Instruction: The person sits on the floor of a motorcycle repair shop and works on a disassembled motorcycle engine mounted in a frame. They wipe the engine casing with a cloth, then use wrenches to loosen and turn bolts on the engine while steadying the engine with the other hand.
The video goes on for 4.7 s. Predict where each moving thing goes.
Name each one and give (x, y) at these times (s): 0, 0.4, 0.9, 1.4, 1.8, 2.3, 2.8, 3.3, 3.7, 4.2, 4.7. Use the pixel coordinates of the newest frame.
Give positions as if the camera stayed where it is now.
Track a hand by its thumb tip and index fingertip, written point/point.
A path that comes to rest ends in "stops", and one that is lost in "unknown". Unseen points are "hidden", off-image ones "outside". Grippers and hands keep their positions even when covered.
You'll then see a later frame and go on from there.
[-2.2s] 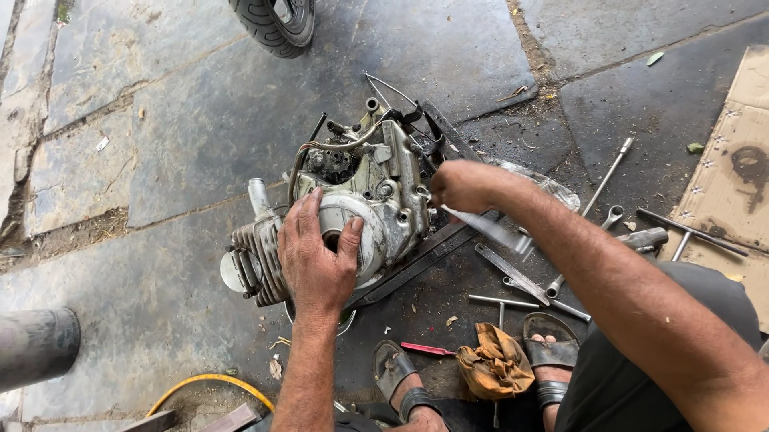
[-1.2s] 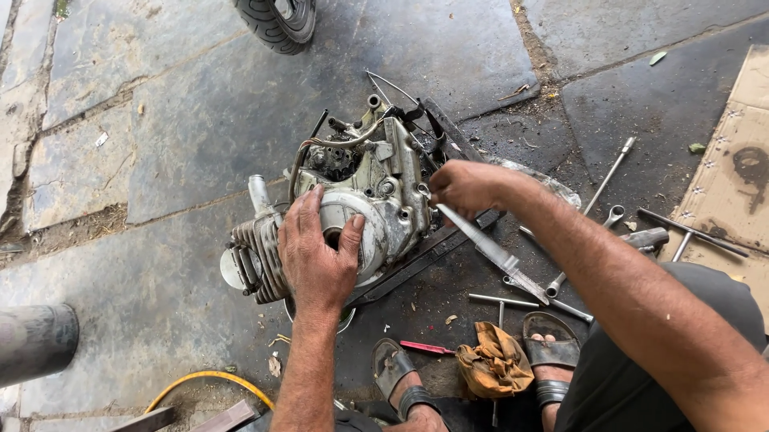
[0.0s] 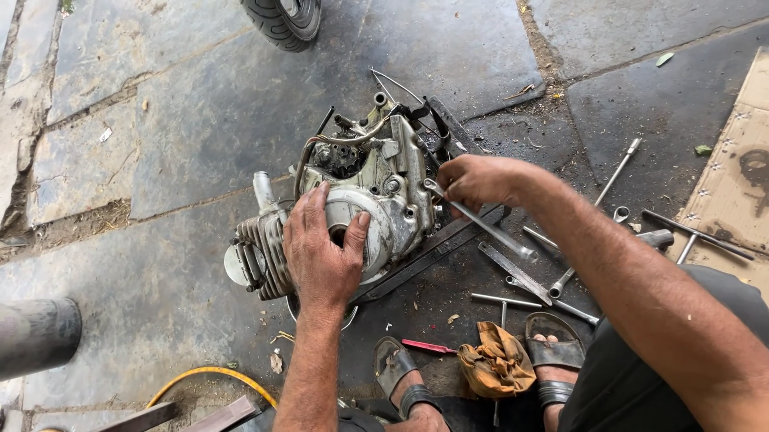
long silver ring wrench: (481, 222) (488, 161) (469, 232) (487, 160) (476, 226) (493, 168) (476, 229) (494, 162) (492, 185) (499, 157) (493, 193)
right hand: (448, 196)/(443, 200) (445, 180)/(444, 179) (443, 200)/(439, 208) (448, 178)/(446, 178) (440, 198)/(441, 203) (453, 178)/(449, 177) (443, 197)/(444, 203) (453, 175)/(452, 175) (449, 186)/(447, 187) (457, 172)/(458, 175) (444, 188)/(444, 192)

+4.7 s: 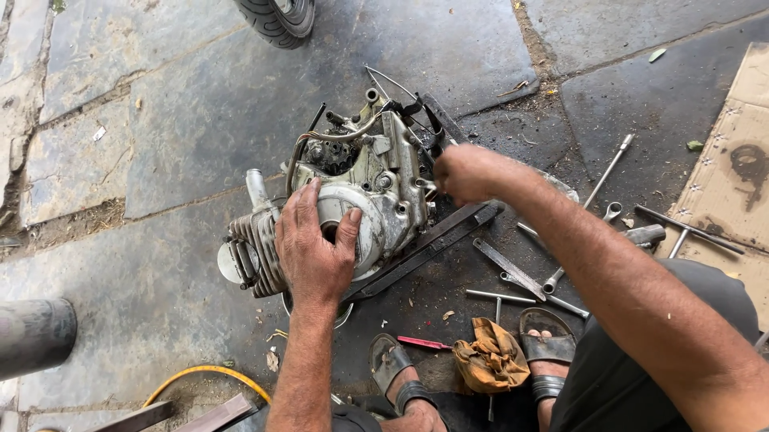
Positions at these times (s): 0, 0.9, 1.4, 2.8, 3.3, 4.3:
long silver ring wrench: (487, 190) (481, 154) (493, 160) (475, 144) (484, 160) (492, 163)
right hand: (438, 185)/(437, 190) (446, 166)/(443, 173) (452, 168)/(449, 172) (436, 171)/(438, 172) (441, 176)/(441, 176) (450, 171)/(447, 173)

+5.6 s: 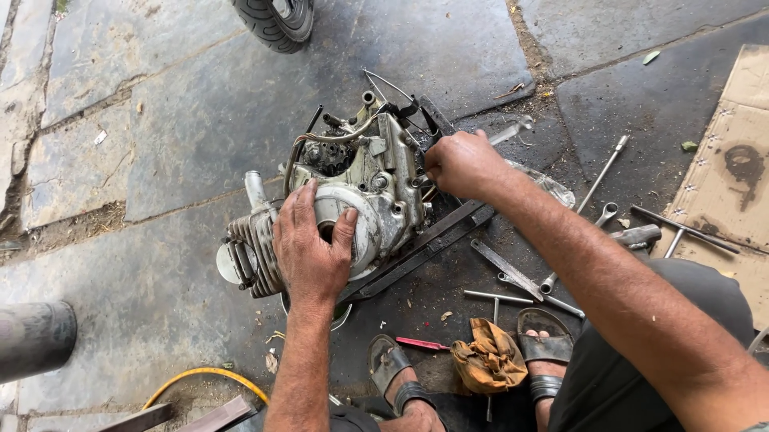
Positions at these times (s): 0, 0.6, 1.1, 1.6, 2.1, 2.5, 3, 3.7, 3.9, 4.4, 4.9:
long silver ring wrench: (477, 152) (489, 167) (485, 144) (471, 225) (480, 157) (482, 182) (486, 153) (470, 200) (485, 153) (471, 221) (484, 153)
right hand: (433, 175)/(430, 176) (443, 171)/(441, 173) (439, 170)/(437, 168) (434, 192)/(432, 197) (433, 176)/(436, 175) (432, 181)/(434, 183) (440, 175)/(443, 174) (440, 180)/(437, 187) (443, 172)/(442, 173) (433, 190)/(434, 195) (440, 172)/(439, 172)

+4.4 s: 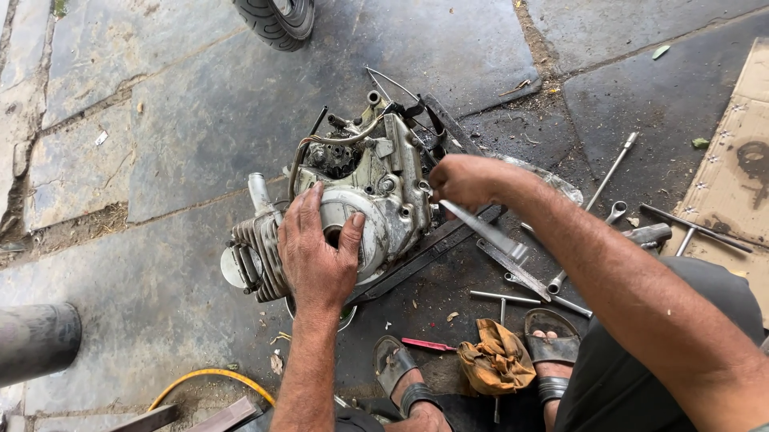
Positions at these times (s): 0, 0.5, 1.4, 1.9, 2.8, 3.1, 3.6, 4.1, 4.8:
long silver ring wrench: (477, 224) (491, 155) (488, 152) (477, 222) (477, 222) (494, 169) (478, 137) (493, 160) (469, 226)
right hand: (438, 193)/(439, 198) (445, 175)/(444, 175) (442, 174)/(443, 172) (441, 195)/(435, 197) (436, 192)/(440, 200) (444, 172)/(446, 176) (433, 179)/(442, 176) (445, 171)/(447, 173) (431, 190)/(430, 199)

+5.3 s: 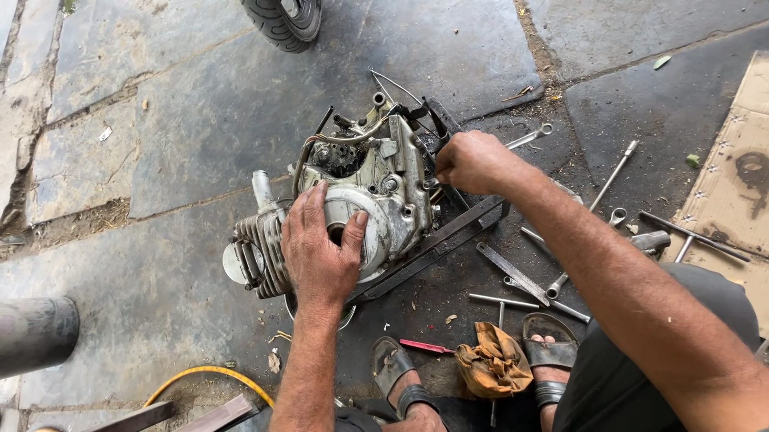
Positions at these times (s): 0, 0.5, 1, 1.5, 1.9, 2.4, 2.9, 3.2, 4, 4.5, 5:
long silver ring wrench: (489, 156) (473, 223) (486, 153) (472, 231) (489, 161) (471, 228) (491, 159) (483, 153) (485, 154) (488, 203) (490, 163)
right hand: (440, 179)/(439, 177) (439, 192)/(436, 201) (438, 178)/(437, 177) (435, 196)/(434, 202) (440, 183)/(444, 180) (434, 197)/(437, 205) (443, 181)/(442, 177) (438, 182)/(450, 181) (438, 182)/(444, 178) (441, 185)/(439, 194) (438, 184)/(441, 182)

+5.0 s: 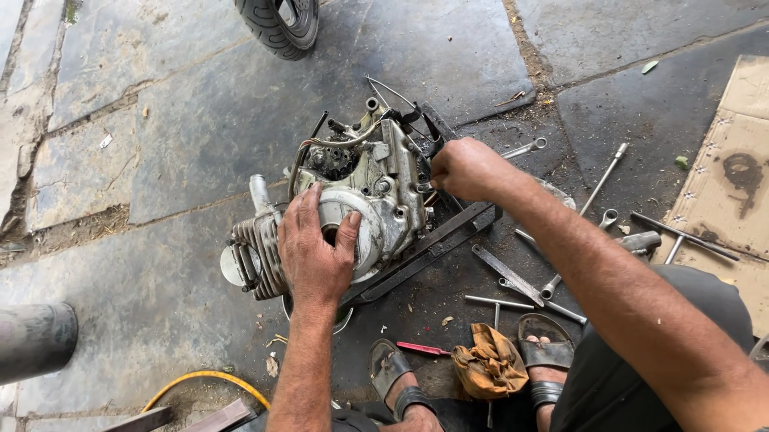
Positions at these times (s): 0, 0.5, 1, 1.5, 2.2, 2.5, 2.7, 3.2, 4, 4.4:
long silver ring wrench: (483, 166) (484, 178) (483, 195) (477, 206) (485, 198) (489, 147) (478, 133) (479, 129) (481, 132) (470, 131)
right hand: (432, 186)/(435, 184) (421, 184)/(436, 187) (438, 190)/(447, 198) (438, 197)/(439, 200) (444, 188)/(448, 196) (452, 145)/(457, 153) (437, 136)/(438, 140) (433, 142)/(437, 143) (438, 138)/(440, 145) (430, 142)/(433, 146)

